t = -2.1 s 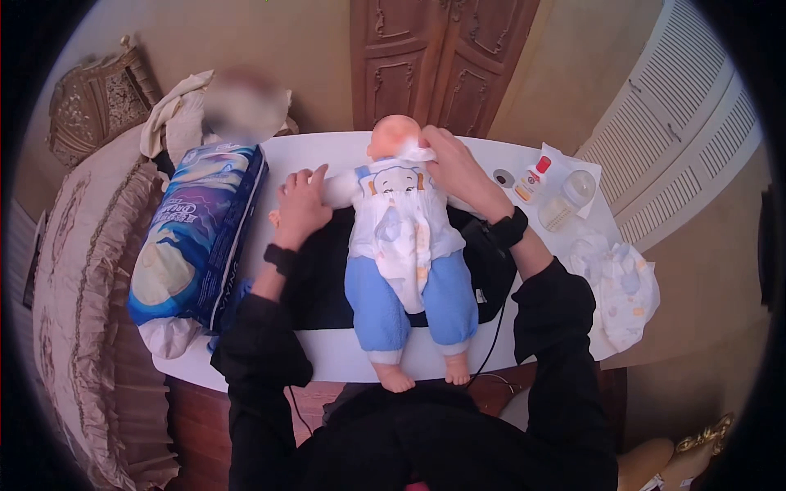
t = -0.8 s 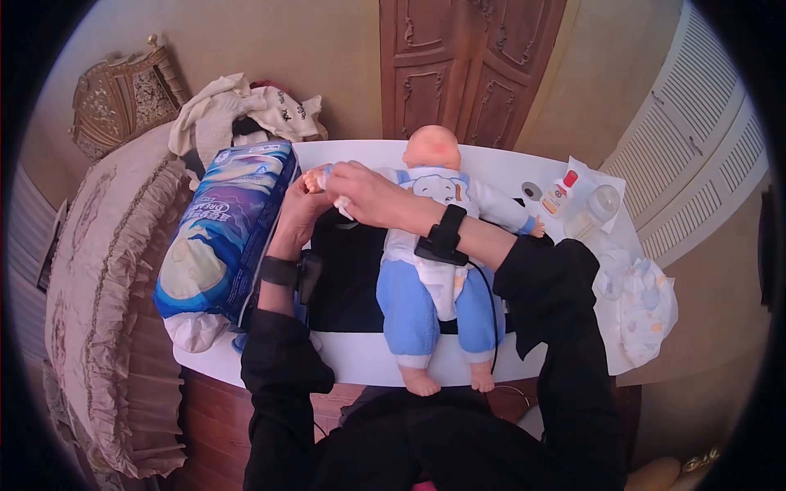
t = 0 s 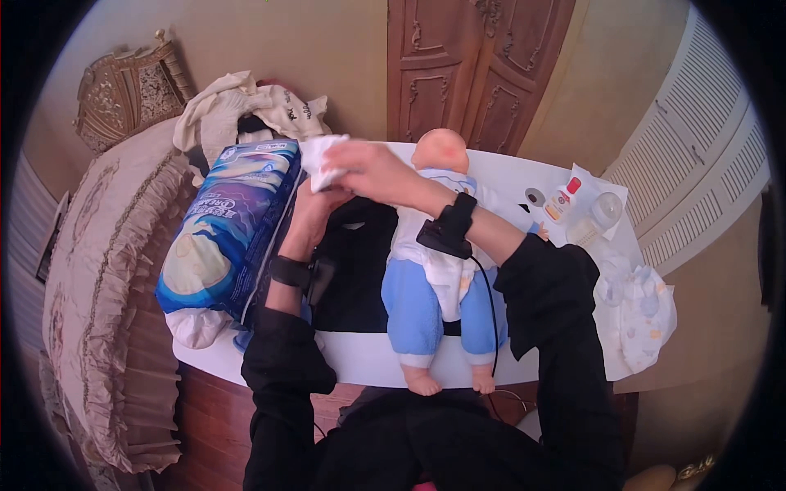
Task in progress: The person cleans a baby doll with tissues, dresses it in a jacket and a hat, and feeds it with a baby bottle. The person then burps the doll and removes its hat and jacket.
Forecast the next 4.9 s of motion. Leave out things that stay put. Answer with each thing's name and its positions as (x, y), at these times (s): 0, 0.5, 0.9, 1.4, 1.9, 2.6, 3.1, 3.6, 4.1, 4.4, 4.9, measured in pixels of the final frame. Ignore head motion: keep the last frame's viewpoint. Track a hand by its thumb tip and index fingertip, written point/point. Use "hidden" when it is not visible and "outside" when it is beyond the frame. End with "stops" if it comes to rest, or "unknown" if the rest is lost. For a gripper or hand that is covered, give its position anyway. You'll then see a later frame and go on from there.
baby doll in blue and white outfit: (440, 238) (443, 237) (444, 241) (442, 239) (445, 236) (452, 234) (449, 237) (456, 234) stops
crumpled white tissue: (323, 161) (325, 168) (392, 208) (517, 203) (533, 220) (546, 224) (543, 200) (534, 184) (569, 204) (572, 210) (604, 287)
left hand: (345, 187)/(344, 171) (350, 188)/(343, 173) (335, 186)/(333, 177) (328, 192)/(320, 185) (326, 196)/(318, 182) (500, 204)/(509, 186) (499, 211)/(506, 205) (508, 210)/(515, 197) (504, 206)/(514, 193) (504, 211)/(516, 199) (509, 218)/(518, 204)
right hand: (345, 174)/(327, 165) (343, 182)/(323, 183) (391, 200)/(377, 191) (518, 219)/(511, 213) (532, 240)/(525, 226) (545, 242)/(542, 242) (545, 218)/(545, 208) (532, 209)/(532, 196) (565, 221)/(564, 216) (564, 228)/(568, 222) (609, 288)/(614, 280)

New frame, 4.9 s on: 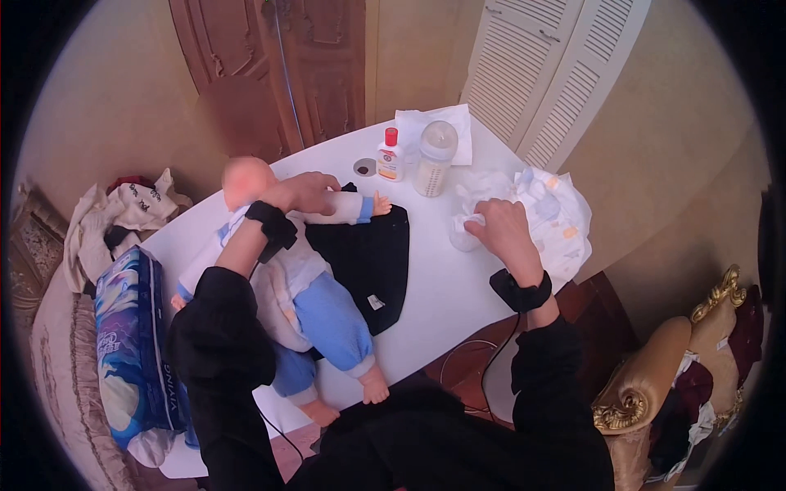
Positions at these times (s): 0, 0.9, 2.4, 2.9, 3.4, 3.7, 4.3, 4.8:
baby doll in blue and white outfit: (287, 263) (255, 281) (269, 269) (273, 265) (278, 264) (272, 267) (250, 253) (260, 247)
crumpled white tissue: (469, 225) (235, 266) (228, 279) (226, 276) (227, 278) (221, 280) (220, 231) (239, 204)
left hand: (327, 213)/(335, 191) (223, 259)/(230, 250) (220, 279)/(224, 263) (224, 275)/(229, 257) (227, 279)/(230, 262) (217, 277)/(222, 265) (210, 225)/(215, 222) (243, 203)/(249, 199)
right hand: (475, 223)/(479, 211) (249, 259)/(247, 239) (214, 252)/(197, 233) (224, 246)/(202, 231) (217, 258)/(205, 252) (214, 252)/(200, 238) (216, 224)/(203, 198) (232, 214)/(226, 188)

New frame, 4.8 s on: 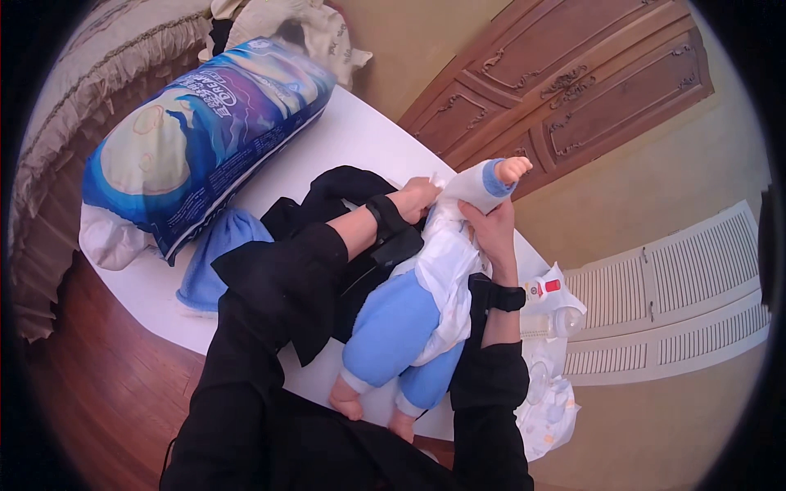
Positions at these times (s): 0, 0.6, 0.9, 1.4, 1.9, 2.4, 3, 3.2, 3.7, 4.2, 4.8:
baby doll in blue and white outfit: (446, 252) (447, 253) (446, 250) (435, 256) (438, 273) (444, 281) (449, 283) (456, 287) (458, 283) (454, 289) (440, 289)
crumpled white tissue: (437, 183) (412, 244) (433, 198) (412, 203) (414, 212) (505, 311) (484, 313) (489, 273) (453, 254) (488, 271) (516, 307)
left hand: (442, 189)/(446, 191) (424, 253)/(424, 259) (431, 205)/(434, 206) (416, 208)/(414, 211) (429, 200)/(428, 195) (508, 280)/(522, 264) (516, 288)/(528, 276) (524, 279)/(540, 263) (527, 260)/(542, 237) (524, 275)/(538, 256) (512, 294)/(530, 277)
right hand: (460, 205)/(476, 183) (466, 200)/(480, 183) (465, 200)/(480, 181) (436, 195)/(446, 167) (436, 188)/(430, 170) (517, 304)/(519, 293) (492, 317)/(489, 305) (506, 265)/(506, 256) (461, 230)/(456, 222) (492, 269)/(490, 261) (533, 307)/(536, 304)

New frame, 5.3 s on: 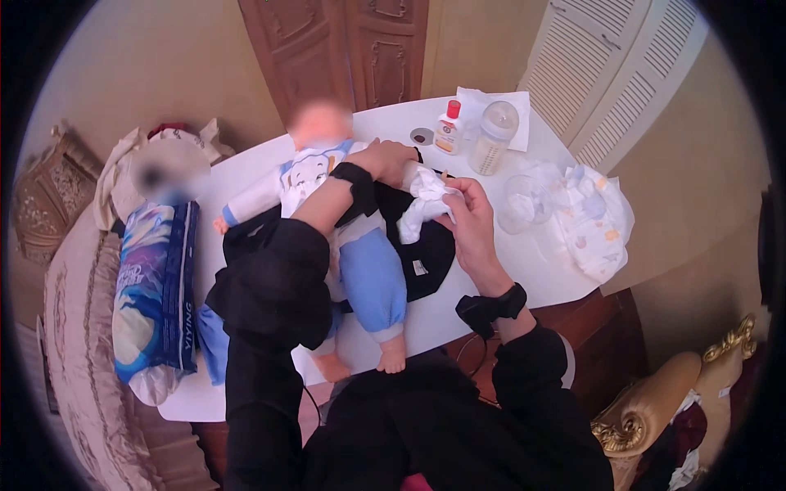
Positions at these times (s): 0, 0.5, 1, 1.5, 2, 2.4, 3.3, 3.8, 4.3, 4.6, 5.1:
baby doll in blue and white outfit: (341, 212) (325, 222) (321, 222) (312, 229) (307, 234) (311, 230) (325, 225) (335, 221) (337, 222) (334, 224) (331, 224)
crumpled white tissue: (422, 203) (376, 226) (249, 285) (222, 317) hidden hidden (375, 311) (427, 312) (416, 358) (415, 347) (368, 361)
left hand: (397, 187)/(414, 163) (303, 261)/(275, 255) (320, 318)/(297, 309) (284, 319)/(287, 301) (273, 330)/(281, 304) (277, 335)/(280, 310) (305, 342)/(287, 316) (389, 313)/(358, 292) (387, 306)/(369, 286) (383, 302)/(368, 283) (372, 308)/(368, 291)
right hand: (447, 192)/(447, 186) (409, 208)/(408, 198) (289, 296)/(279, 293) (303, 302)/(280, 297) (316, 317)/(304, 308) (323, 309)/(313, 297) (423, 314)/(402, 309) (420, 319)/(411, 309) (429, 384)/(428, 376) (413, 380)/(411, 379) (395, 378)/(373, 374)

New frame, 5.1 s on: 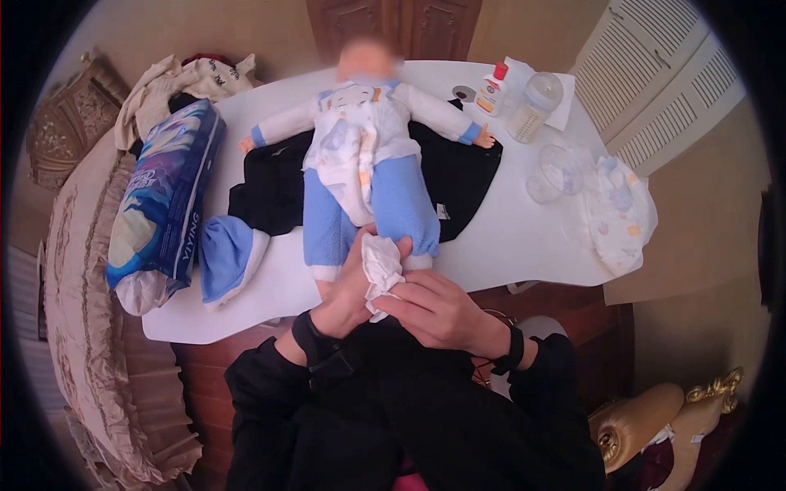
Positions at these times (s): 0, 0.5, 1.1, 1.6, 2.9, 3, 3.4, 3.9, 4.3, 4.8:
baby doll in blue and white outfit: (364, 142) (353, 144) (360, 140) (341, 116) (314, 129) (311, 132) (311, 133) (310, 138) (328, 138) (333, 136)
crumpled white tissue: (382, 271) (365, 256) (354, 229) (570, 161) (562, 176) stops
white patterned diaper: (352, 160) (352, 160) (352, 160) (352, 160) (365, 169) (369, 167) (369, 160) (366, 160) (373, 158) (372, 154)
left hand: (389, 236)/(387, 222) (326, 253)/(298, 213) (328, 245)/(316, 218) (307, 343)/(311, 327) (314, 139)/(315, 138) (313, 136)/(316, 134) (317, 145)/(324, 143) (311, 134)/(317, 138) (317, 141)/(322, 145) (323, 154)/(329, 156)
right hand: (399, 314)/(379, 301) (379, 287)/(366, 270) (398, 278)/(385, 257) (548, 172)/(556, 161) (344, 136)/(333, 119) (347, 135)/(333, 118) (345, 132)/(327, 112) (320, 134)/(312, 130) (320, 128)/(320, 113) (318, 124)/(327, 120)

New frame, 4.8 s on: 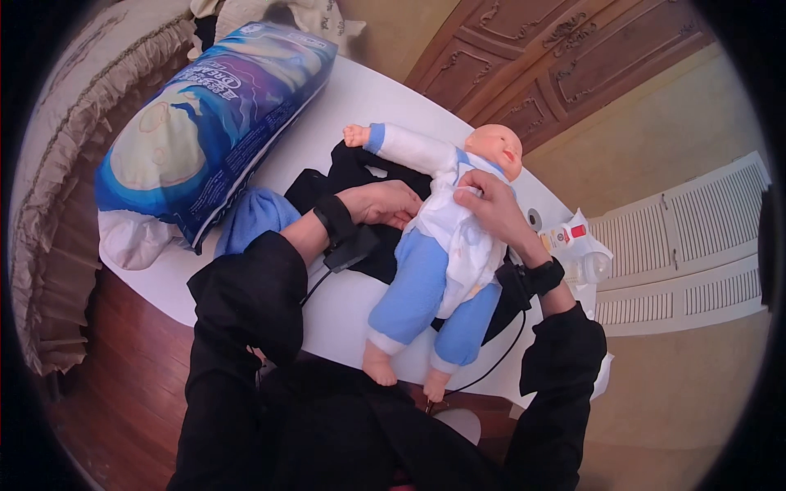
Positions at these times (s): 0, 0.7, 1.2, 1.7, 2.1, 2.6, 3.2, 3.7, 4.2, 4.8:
baby doll in blue and white outfit: (463, 218) (464, 218) (465, 229) (465, 229) (465, 229) (468, 232) (465, 224) (467, 225) (467, 227) (542, 278)
white patterned diaper: (467, 245) (466, 244) (470, 249) (441, 237) (434, 225) (449, 235) (446, 226) (444, 227) (454, 236) (511, 319)
left hand: (428, 214)/(429, 218) (415, 177)/(415, 183) (442, 150)/(441, 154) (420, 167)/(419, 166) (418, 171)/(414, 170) (486, 220)/(486, 184) (465, 208)/(457, 188) (463, 208)/(452, 189) (467, 212)/(453, 191) (503, 322)/(501, 304)
right hand: (459, 197)/(463, 195) (460, 194)/(462, 193) (515, 243)/(504, 245) (488, 244)/(479, 231) (488, 248)/(478, 232) (491, 242)/(481, 228) (503, 237)/(493, 223) (505, 233)/(497, 229) (535, 244)/(537, 235) (553, 345)/(554, 321)

